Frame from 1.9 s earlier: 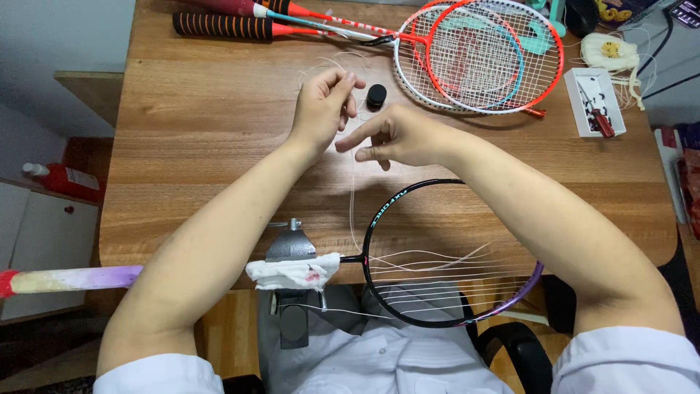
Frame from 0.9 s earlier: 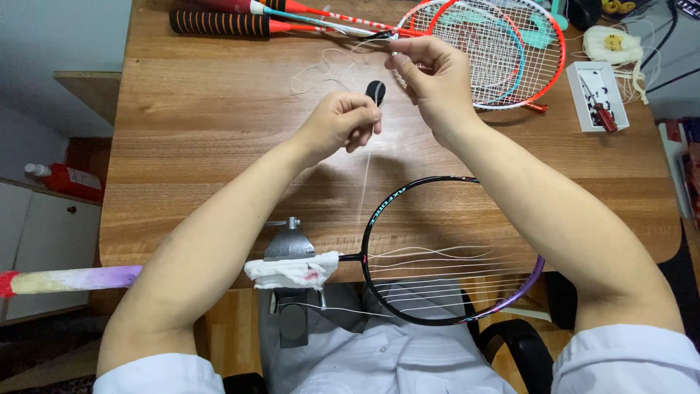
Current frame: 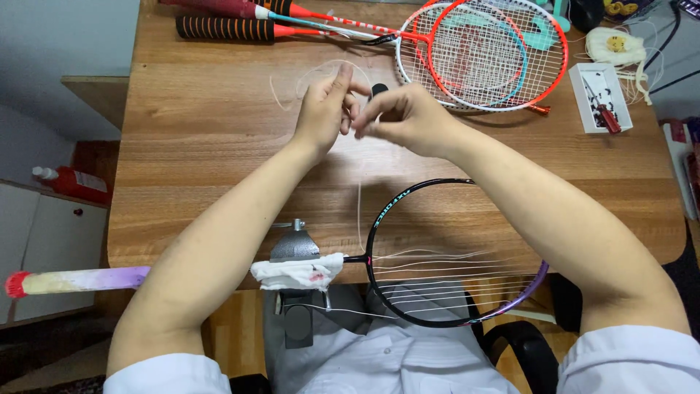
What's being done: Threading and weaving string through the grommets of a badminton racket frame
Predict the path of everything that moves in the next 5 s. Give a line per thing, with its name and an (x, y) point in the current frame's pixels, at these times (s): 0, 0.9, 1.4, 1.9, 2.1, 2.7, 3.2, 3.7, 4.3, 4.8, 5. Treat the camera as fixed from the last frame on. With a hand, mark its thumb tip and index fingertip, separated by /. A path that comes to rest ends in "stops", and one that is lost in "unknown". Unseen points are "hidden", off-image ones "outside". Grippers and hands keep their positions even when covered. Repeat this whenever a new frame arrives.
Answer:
white racket string: (359, 137) (369, 120) (364, 124) (361, 135) (362, 132) (381, 147) (391, 160) (389, 168) (378, 166) (420, 125) (402, 117)
left hand: (347, 65)/(368, 93) (372, 103)/(371, 117) (368, 92)/(370, 103) (360, 84)/(363, 94) (360, 86)/(361, 97) (365, 141)/(353, 146) (372, 157)/(361, 158) (386, 176)/(385, 174) (383, 165)/(386, 156) (391, 124)/(393, 82) (400, 120)/(391, 137)
right hand: (359, 132)/(356, 131) (382, 79)/(378, 63) (361, 122)/(369, 106) (358, 157)/(360, 163) (363, 150)/(360, 155) (395, 170)/(397, 167) (407, 171)/(411, 172) (390, 152)/(390, 156) (404, 132)/(405, 137) (431, 119)/(432, 135) (427, 118)/(431, 134)

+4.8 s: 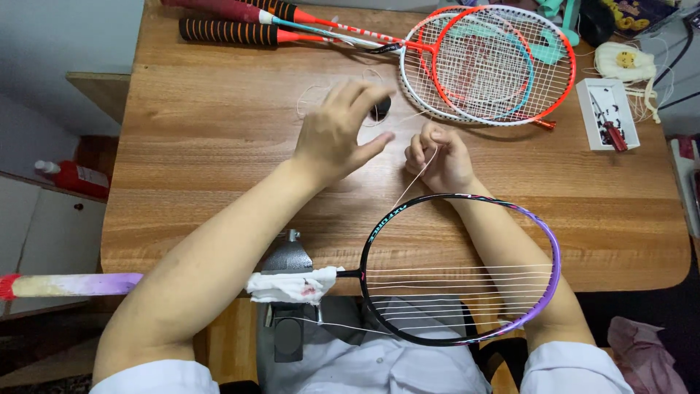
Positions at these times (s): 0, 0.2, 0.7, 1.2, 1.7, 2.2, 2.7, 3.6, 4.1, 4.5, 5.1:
white racket string: (421, 137) (402, 130) (383, 152) (386, 155) (383, 154) (395, 148) (382, 144) (388, 155) (389, 152) (384, 161) (384, 160)
left hand: (391, 137)/(393, 95) (400, 134)/(390, 150) (386, 150)/(377, 157) (382, 154)/(373, 160) (383, 150)/(375, 156) (385, 142)/(378, 151) (383, 133)/(381, 145) (385, 150)/(381, 161) (384, 143)/(381, 153) (385, 151)/(380, 160) (385, 150)/(381, 158)
right hand: (432, 131)/(433, 147) (429, 130)/(432, 146) (401, 151)/(414, 103) (388, 153)/(386, 151) (389, 155)/(387, 140) (411, 135)/(412, 119) (400, 147)/(414, 109) (385, 154)/(387, 150) (414, 132)/(411, 119) (388, 153)/(391, 149) (386, 155)/(391, 129)

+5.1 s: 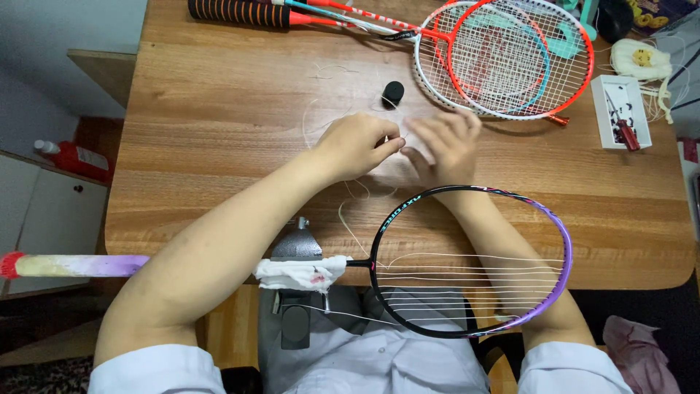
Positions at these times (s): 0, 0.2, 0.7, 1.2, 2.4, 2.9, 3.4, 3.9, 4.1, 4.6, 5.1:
white racket string: (398, 151) (400, 148) (408, 134) (409, 142) (414, 128) (412, 127) (405, 141) (410, 138) (410, 135) (410, 140) (406, 142)
right hand: (400, 147)/(407, 119) (399, 146)/(405, 142) (437, 124)/(440, 113) (411, 144)/(409, 141) (437, 123)/(439, 121) (456, 110)/(456, 112) (409, 147)/(417, 114) (422, 131)/(425, 132) (432, 126)/(435, 123) (419, 134)/(419, 135) (410, 141)/(410, 142)

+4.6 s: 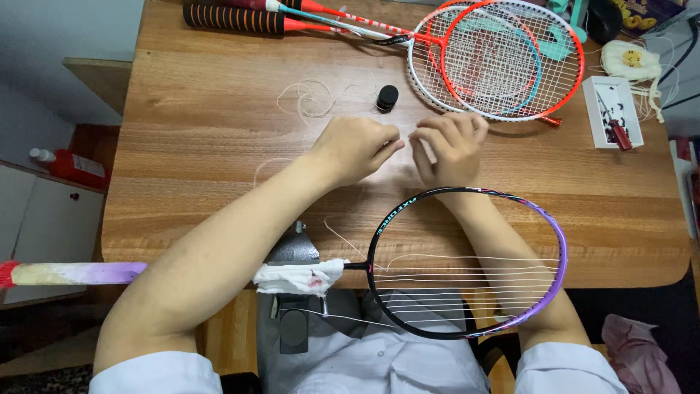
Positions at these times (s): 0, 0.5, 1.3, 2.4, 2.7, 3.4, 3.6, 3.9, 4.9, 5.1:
right hand: (414, 136)/(413, 137) (405, 143)/(405, 144) (411, 138)/(412, 139) (414, 140)/(414, 130) (408, 142)/(410, 143) (408, 143)/(410, 144) (413, 141)/(415, 139) (404, 145)/(406, 147) (403, 150)/(406, 150) (408, 147)/(412, 149)

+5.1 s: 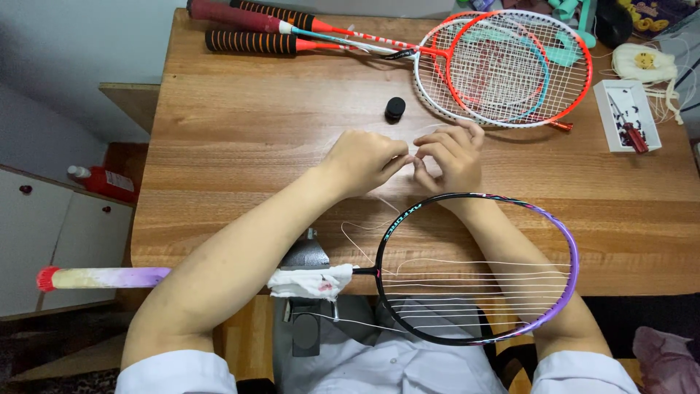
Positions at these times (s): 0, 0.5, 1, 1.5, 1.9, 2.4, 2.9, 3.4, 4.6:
right hand: (414, 156)/(419, 158) (412, 154)/(412, 156) (413, 157)/(414, 142) (429, 145)/(429, 141) (422, 147)/(425, 149) (415, 154)/(414, 154) (421, 152)/(423, 141) (431, 148)/(436, 149) (420, 154)/(431, 127)

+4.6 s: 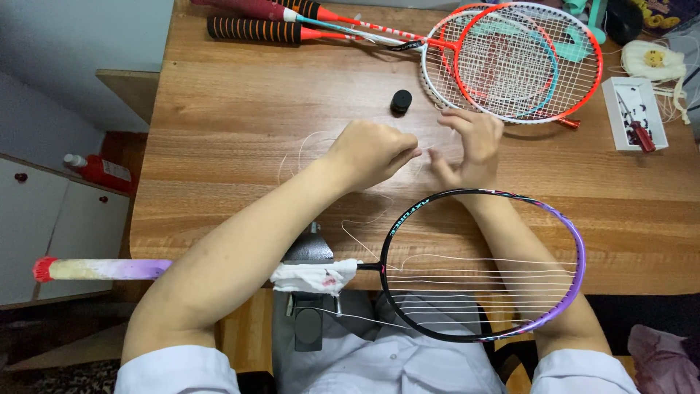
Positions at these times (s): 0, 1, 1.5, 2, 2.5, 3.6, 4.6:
right hand: (427, 148)/(439, 120) (432, 143)/(440, 146) (421, 150)/(426, 151) (424, 147)/(429, 139) (440, 136)/(445, 137) (460, 122)/(460, 124) (436, 140)/(440, 140)

